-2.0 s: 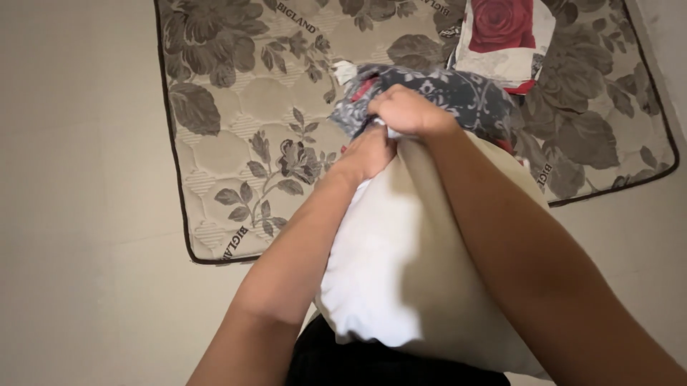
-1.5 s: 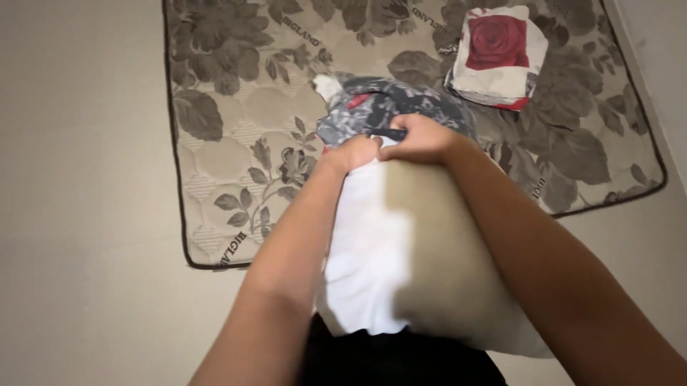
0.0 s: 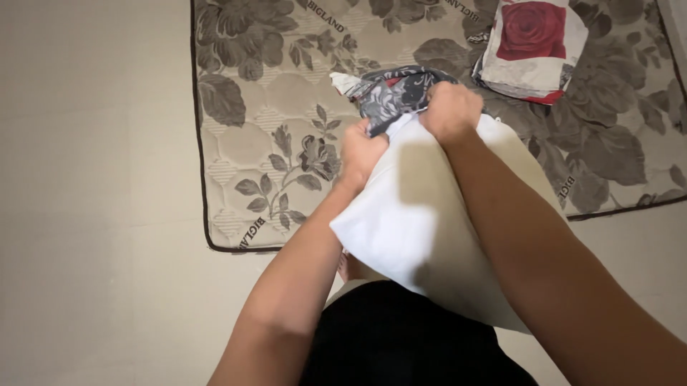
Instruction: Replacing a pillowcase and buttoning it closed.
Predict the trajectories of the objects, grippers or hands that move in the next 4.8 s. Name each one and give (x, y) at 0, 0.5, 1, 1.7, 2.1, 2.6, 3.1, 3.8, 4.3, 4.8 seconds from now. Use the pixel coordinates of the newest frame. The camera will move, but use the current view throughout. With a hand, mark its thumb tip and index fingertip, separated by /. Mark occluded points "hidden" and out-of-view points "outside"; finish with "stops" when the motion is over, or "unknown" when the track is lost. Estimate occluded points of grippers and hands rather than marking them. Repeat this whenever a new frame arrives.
white pillow: (424, 209) (440, 219) (420, 222) (420, 218) (421, 215) (422, 217) (421, 222) (415, 206) (422, 207) (421, 216)
dark gray floral pillowcase with red roses: (395, 94) (391, 109) (399, 110) (392, 108) (392, 104) (403, 103) (409, 101) (420, 88) (428, 99) (427, 109)
left hand: (382, 133)/(385, 123) (379, 158)/(363, 157) (333, 156)/(324, 145) (375, 153)/(370, 139) (373, 148)/(370, 135) (366, 148)/(358, 145) (396, 160)/(377, 138) (376, 121)/(374, 117) (370, 131)/(378, 131) (339, 150)/(351, 141)
right hand: (429, 113)/(429, 100) (422, 129)/(440, 119) (436, 134)/(445, 132) (460, 127)/(452, 118) (455, 146)/(464, 137) (451, 130)/(460, 132) (469, 142)/(474, 145) (470, 142)/(476, 140) (478, 153)/(495, 151) (493, 174)/(488, 163)

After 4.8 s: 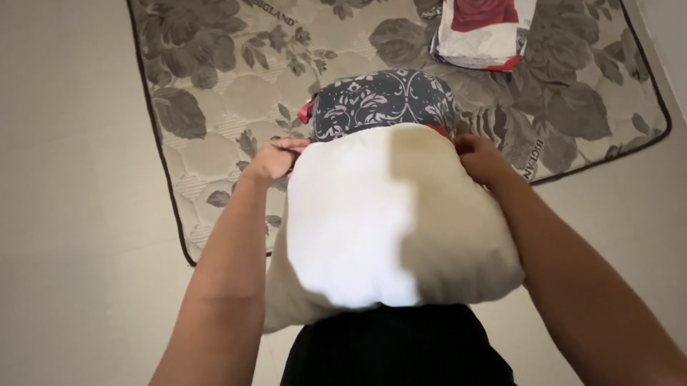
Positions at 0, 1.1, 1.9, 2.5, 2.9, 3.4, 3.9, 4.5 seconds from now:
white pillow: (392, 209) (402, 199) (395, 187) (393, 181) (394, 172) (377, 148) (379, 95) (369, 176)
dark gray floral pillowcase with red roses: (381, 102) (400, 75) (375, 79) (383, 62) (400, 56) (405, 13) outside (403, 55)
left hand: (300, 155)/(312, 145) (358, 138)/(355, 125) (313, 134)/(305, 140) (315, 136)/(306, 128) (355, 83)/(338, 53) (346, 59)/(331, 54) (310, 35)/(301, 34) (349, 41)/(347, 47)
right hand: (456, 157)/(450, 146) (474, 141)/(473, 138) (464, 103)/(464, 102) (469, 119)/(464, 114) (442, 77)/(437, 72) (430, 54)/(423, 49) outside (335, 73)/(331, 55)

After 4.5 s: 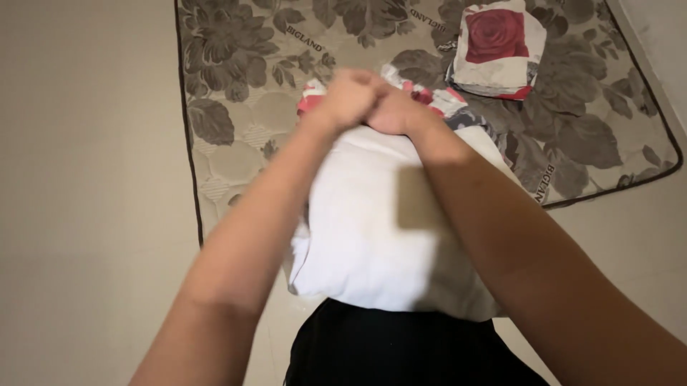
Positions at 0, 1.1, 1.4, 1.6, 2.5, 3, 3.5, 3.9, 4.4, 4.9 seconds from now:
white pillow: (386, 209) (399, 205) (399, 205) (394, 207) (385, 212) (393, 210) (392, 218) (390, 212) (399, 215) (412, 207)
dark gray floral pillowcase with red roses: (424, 99) (342, 105) (342, 111) (332, 118) (361, 122) (353, 124) (363, 125) (356, 129) (371, 109) (366, 102)
left hand: (375, 85)/(372, 89) (423, 142)/(397, 124) (415, 144)/(399, 129) (391, 137)/(378, 124) (335, 141)/(343, 137) (344, 146)/(354, 131) (321, 150)/(320, 117) (308, 144)/(300, 150) (327, 114)/(335, 114) (325, 112)/(335, 121)
right hand: (359, 112)/(356, 95) (374, 125)/(374, 110) (374, 116)/(371, 99) (358, 120)/(351, 107) (382, 151)/(410, 130) (378, 166)/(384, 132) (361, 186)/(370, 145) (361, 177)/(367, 128) (344, 164)/(346, 109) (377, 139)/(381, 105)

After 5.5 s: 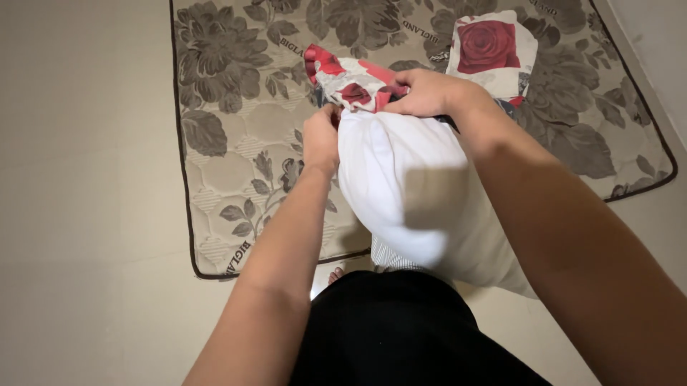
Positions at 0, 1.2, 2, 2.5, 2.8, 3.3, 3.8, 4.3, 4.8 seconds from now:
white pillow: (419, 188) (424, 156) (402, 183) (404, 183) (399, 188) (401, 199) (395, 205) (400, 193) (401, 200)
dark gray floral pillowcase with red roses: (360, 86) (376, 43) (357, 58) (388, 73) (395, 89) (389, 95) (377, 100) (358, 83) (390, 98)
left hand: (342, 119)/(340, 118) (359, 103)/(364, 94) (391, 94)/(397, 87) (412, 114)/(419, 102) (351, 123)/(352, 112) (380, 134)/(365, 120) (399, 147)/(391, 131) (400, 137)/(391, 131) (393, 138)/(384, 142)
right hand: (381, 113)/(390, 93) (418, 58)/(434, 36) (441, 100)/(444, 104) (405, 107)/(411, 101) (428, 132)/(429, 116) (405, 120)/(411, 108) (393, 123)/(400, 109) (367, 136)/(377, 144) (390, 133)/(406, 136)

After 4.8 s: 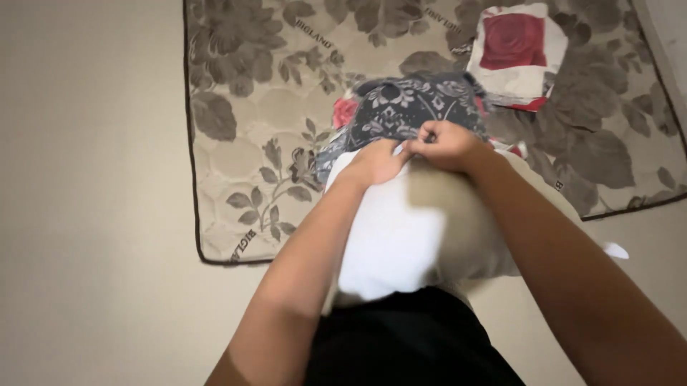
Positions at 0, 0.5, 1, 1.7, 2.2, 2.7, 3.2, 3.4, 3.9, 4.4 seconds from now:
white pillow: (413, 214) (407, 211) (418, 208) (447, 177) (442, 173) (439, 164) (430, 156) (424, 169) (401, 187) (389, 194)
dark gray floral pillowcase with red roses: (408, 107) (393, 113) (389, 113) (382, 102) (364, 105) (357, 108) (330, 130) (342, 116) (372, 104) (388, 102)
left hand: (409, 150)/(397, 151) (327, 148)/(333, 146) (355, 170)/(344, 153) (336, 149)/(331, 154) (353, 148)/(343, 159) (342, 170)/(334, 174) (346, 175)/(337, 175) (340, 169)/(331, 160) (321, 154)/(327, 140) (325, 150)/(316, 143)
right hand: (407, 145)/(422, 149) (405, 151)/(407, 150) (370, 170)/(390, 138) (349, 161)/(349, 146) (359, 148)/(365, 145) (347, 149)/(348, 149) (410, 99)/(422, 75) (418, 113)/(440, 113) (429, 113)/(436, 118) (430, 142)/(433, 124)

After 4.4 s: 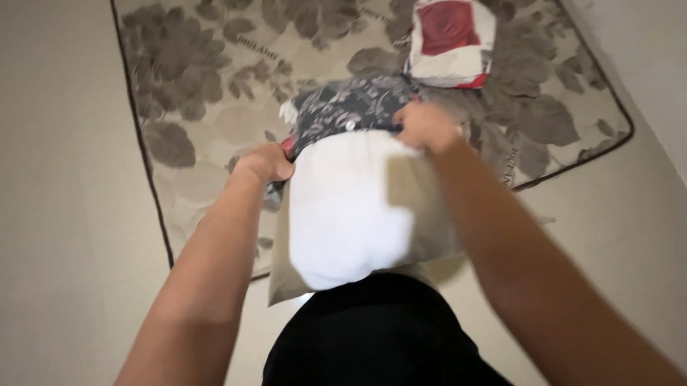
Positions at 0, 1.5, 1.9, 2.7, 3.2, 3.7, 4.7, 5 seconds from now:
white pillow: (365, 198) (373, 203) (371, 196) (387, 194) (397, 164) (395, 146) (362, 174) (377, 161)
dark gray floral pillowcase with red roses: (349, 107) (383, 111) (377, 112) (360, 110) (316, 120) (302, 105) (333, 103) (350, 83)
left hand: (293, 165)/(284, 159) (392, 154)/(391, 148) (303, 146)/(305, 141) (326, 160)/(318, 147) (318, 153)/(308, 146) (314, 145)/(305, 135) (325, 118)/(317, 108) (331, 110)/(320, 97)
right hand: (397, 141)/(397, 121) (395, 155)/(397, 147) (398, 154)/(402, 149) (368, 161)/(377, 125) (342, 169)/(345, 115) (349, 123)/(357, 114) (406, 59)/(406, 70) (429, 33)/(441, 37)

